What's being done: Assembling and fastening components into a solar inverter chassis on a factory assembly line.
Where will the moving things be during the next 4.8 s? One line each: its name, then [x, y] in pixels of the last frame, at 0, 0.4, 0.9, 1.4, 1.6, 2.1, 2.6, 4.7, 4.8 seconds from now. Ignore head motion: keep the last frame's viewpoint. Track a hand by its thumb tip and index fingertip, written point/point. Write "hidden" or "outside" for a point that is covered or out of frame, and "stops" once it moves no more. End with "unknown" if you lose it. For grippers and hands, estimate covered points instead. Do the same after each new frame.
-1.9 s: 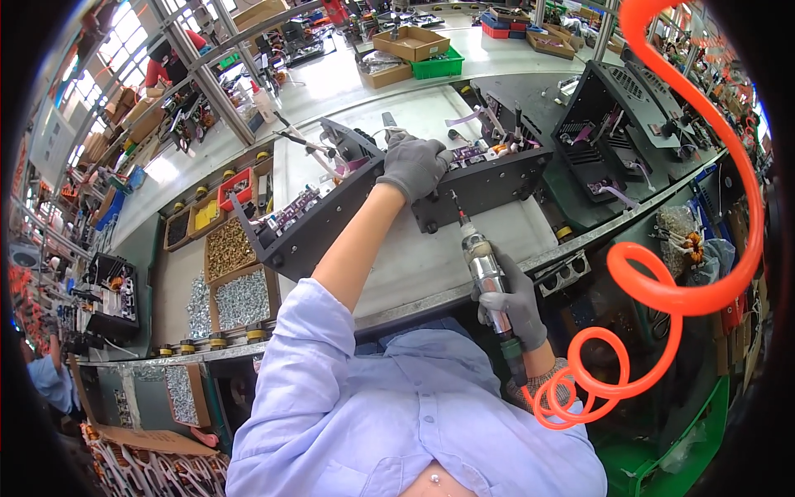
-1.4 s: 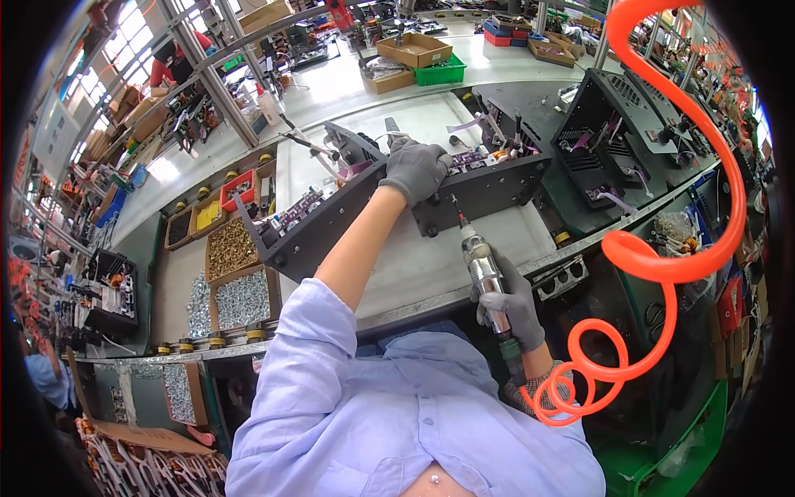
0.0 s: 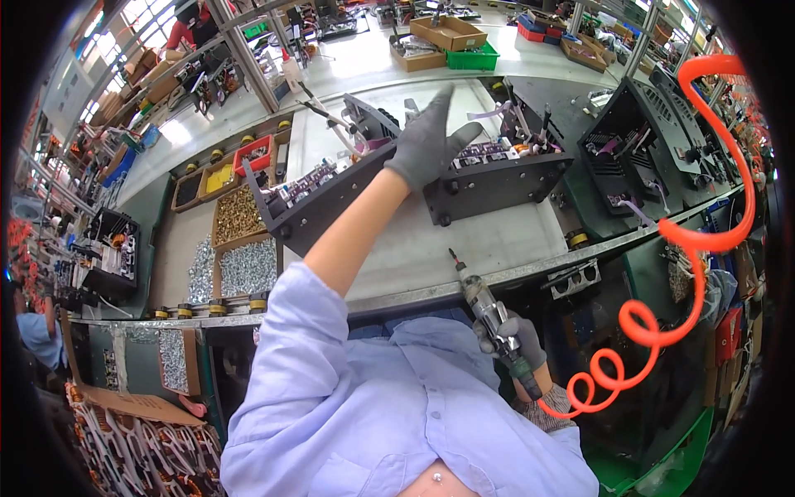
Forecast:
pneumatic screwdriver with orange coiled hose: [493, 318] [507, 342] [436, 295] [476, 305] [484, 321] [479, 319] [485, 315] [522, 316] [522, 315]
left hand: [475, 139]/[456, 94] [480, 273]/[485, 252] [490, 337]/[495, 323] [456, 344]/[458, 333] [402, 317]/[403, 309] [381, 256]/[383, 246] [436, 227]/[454, 230] [492, 216]/[495, 233] [497, 215]/[492, 234]
right hand: [507, 327]/[479, 310] [499, 326]/[477, 312] [421, 348]/[427, 342] [464, 324]/[464, 296] [490, 339]/[473, 306] [485, 344]/[467, 310] [496, 359]/[473, 303] [526, 352]/[513, 288] [523, 347]/[519, 281]

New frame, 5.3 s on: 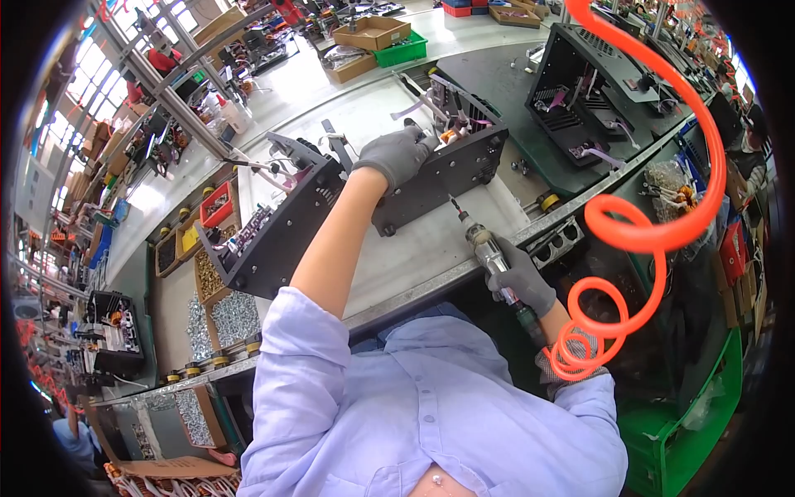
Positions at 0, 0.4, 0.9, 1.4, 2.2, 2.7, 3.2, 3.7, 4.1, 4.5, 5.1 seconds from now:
pneumatic screwdriver with orange coiled hose: [494, 262] [495, 261] [495, 254] [527, 262] [575, 272] [525, 282] [467, 295] [473, 296] [416, 330] [426, 327] [456, 288]
left hand: [432, 134]/[417, 129] [432, 141]/[417, 137] [429, 141]/[418, 138] [423, 119]/[398, 102] [376, 186]/[357, 153] [286, 302]/[298, 301] [242, 309]/[241, 306] [224, 312]/[232, 302] [320, 271]/[335, 259] [342, 260]/[349, 247] [390, 152]/[381, 137]
right hand: [495, 285]/[485, 240] [495, 287]/[485, 239] [495, 278]/[485, 232] [528, 278]/[522, 232] [583, 273]/[570, 258] [532, 288]/[511, 274] [476, 313]/[452, 280] [475, 314]/[454, 283] [437, 363]/[398, 298] [435, 364]/[410, 293] [458, 318]/[451, 255]

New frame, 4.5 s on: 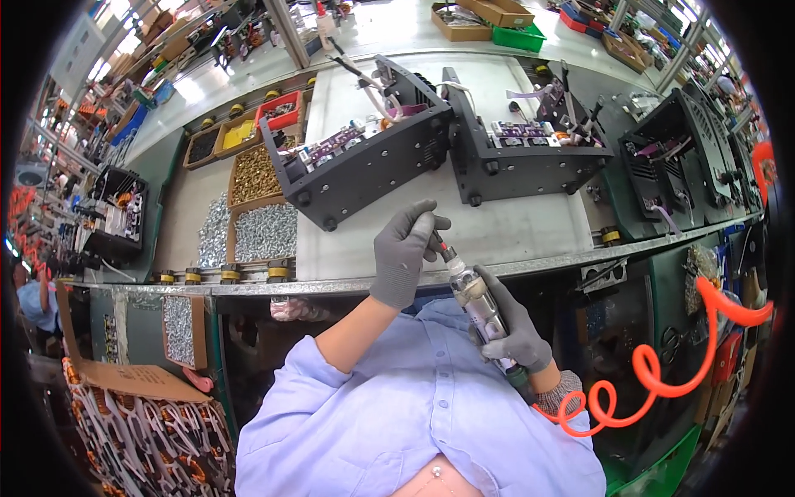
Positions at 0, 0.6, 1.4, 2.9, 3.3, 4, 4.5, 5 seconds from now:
pneumatic screwdriver with orange coiled hose: [482, 311] [515, 282] [513, 282] [508, 272] [566, 267] [537, 230] [537, 230] [554, 209]
black inverter chassis: [528, 152] [528, 155] [529, 157] [530, 154] [530, 155] [531, 131] [445, 84] [445, 84]
black inverter chassis: [363, 152] [363, 152] [363, 152] [363, 152] [363, 152] [333, 171] [330, 169] [395, 167]
left hand: [425, 214]/[432, 203] [515, 128]/[505, 109] [514, 136]/[505, 124] [508, 136]/[505, 121] [329, 96]/[329, 87] [250, 187]/[254, 201] [295, 199]/[295, 210] [343, 207]/[338, 176]
right hand: [490, 352]/[477, 271] [512, 312]/[520, 248] [508, 309]/[517, 247] [501, 294]/[515, 236] [548, 275]/[569, 241] [453, 150]/[442, 112] [574, 173]/[564, 146] [568, 214]/[566, 190]

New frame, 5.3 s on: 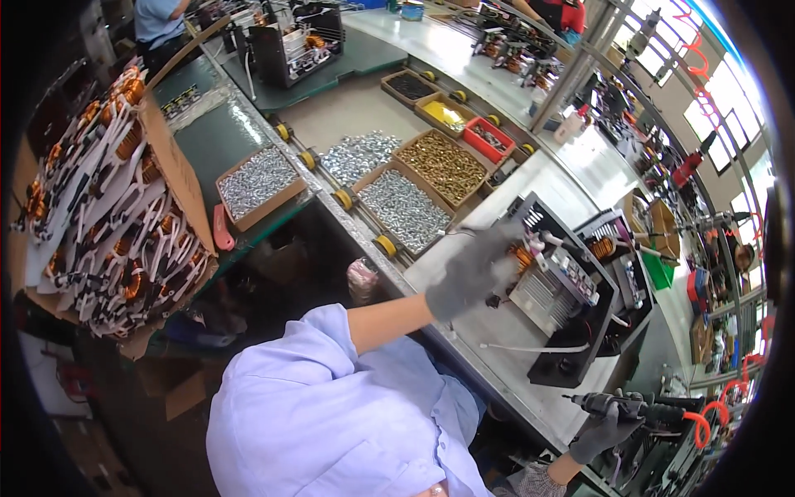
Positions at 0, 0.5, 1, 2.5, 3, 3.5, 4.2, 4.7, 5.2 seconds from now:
pneumatic screwdriver with orange coiled hose: [624, 408] [613, 396] [616, 402] [628, 400] [708, 259] [656, 249] [660, 245] [657, 242] [642, 234]
left hand: [512, 262]/[517, 234] [374, 167]/[374, 164] [362, 155]/[363, 154] [578, 256]/[579, 247] [569, 226]/[566, 244] [578, 234]/[574, 248] [575, 240]/[568, 252] [569, 241]/[555, 260] [526, 242]/[525, 236]
right hand: [610, 407]/[635, 395] [596, 382]/[623, 379] [598, 387]/[623, 384] [596, 388]/[624, 379] [661, 238]/[696, 209] [649, 255]/[679, 222] [636, 257]/[661, 215] [614, 234]/[640, 209] [604, 229]/[622, 204]

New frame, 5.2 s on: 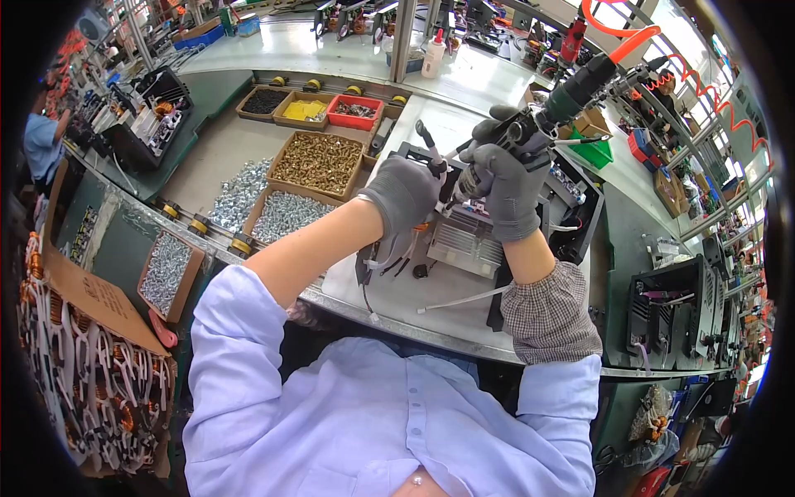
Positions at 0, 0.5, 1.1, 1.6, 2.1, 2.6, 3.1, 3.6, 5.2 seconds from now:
pneumatic screwdriver with orange coiled hose: [518, 139] [522, 133] [508, 108] [498, 106] [519, 107] [510, 105] [503, 105] [498, 92] [481, 97]
left hand: [421, 197]/[416, 192] [414, 209]/[411, 204] [426, 183]/[423, 183] [436, 182]/[421, 176] [432, 215]/[432, 205] [433, 188]/[428, 177] [433, 191]/[430, 175] [447, 166]/[427, 137] [368, 126]/[380, 131]
right hand: [483, 149]/[495, 111] [484, 138]/[501, 109] [469, 117]/[478, 92] [460, 112]/[474, 90] [487, 109]/[496, 96] [540, 97]/[510, 82] [472, 100]/[487, 95] [463, 93]/[475, 82] [452, 107]/[462, 95]

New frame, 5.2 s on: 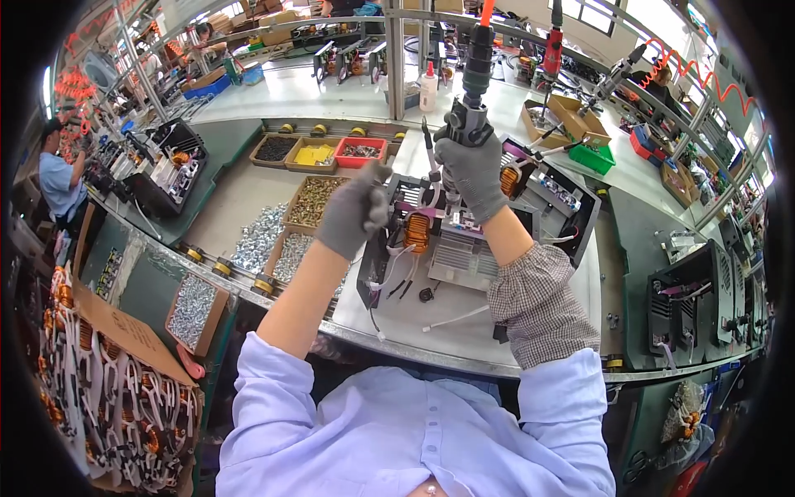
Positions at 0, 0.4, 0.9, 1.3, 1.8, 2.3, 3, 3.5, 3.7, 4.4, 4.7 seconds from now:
pneumatic screwdriver with orange coiled hose: [466, 127] [555, 158] [531, 175] [571, 170] [609, 133] [602, 124] [593, 128] [571, 117] [565, 116] [562, 111] [559, 110]
left hand: [367, 168]/[378, 172] [409, 176]/[421, 186] [414, 177]/[422, 200] [473, 167]/[475, 183] [551, 138]/[553, 149] [517, 162]/[518, 165] [510, 164]/[511, 161] [517, 169]/[517, 167] stops
right hand: [440, 141]/[448, 128] [523, 148]/[547, 113] [485, 174]/[514, 132] [512, 168]/[535, 127] [586, 119]/[601, 112] [578, 113]/[590, 108] [576, 118]/[579, 120] [547, 118]/[557, 103] [542, 120]/[550, 103] [543, 118]/[544, 104] [540, 116]/[542, 105]

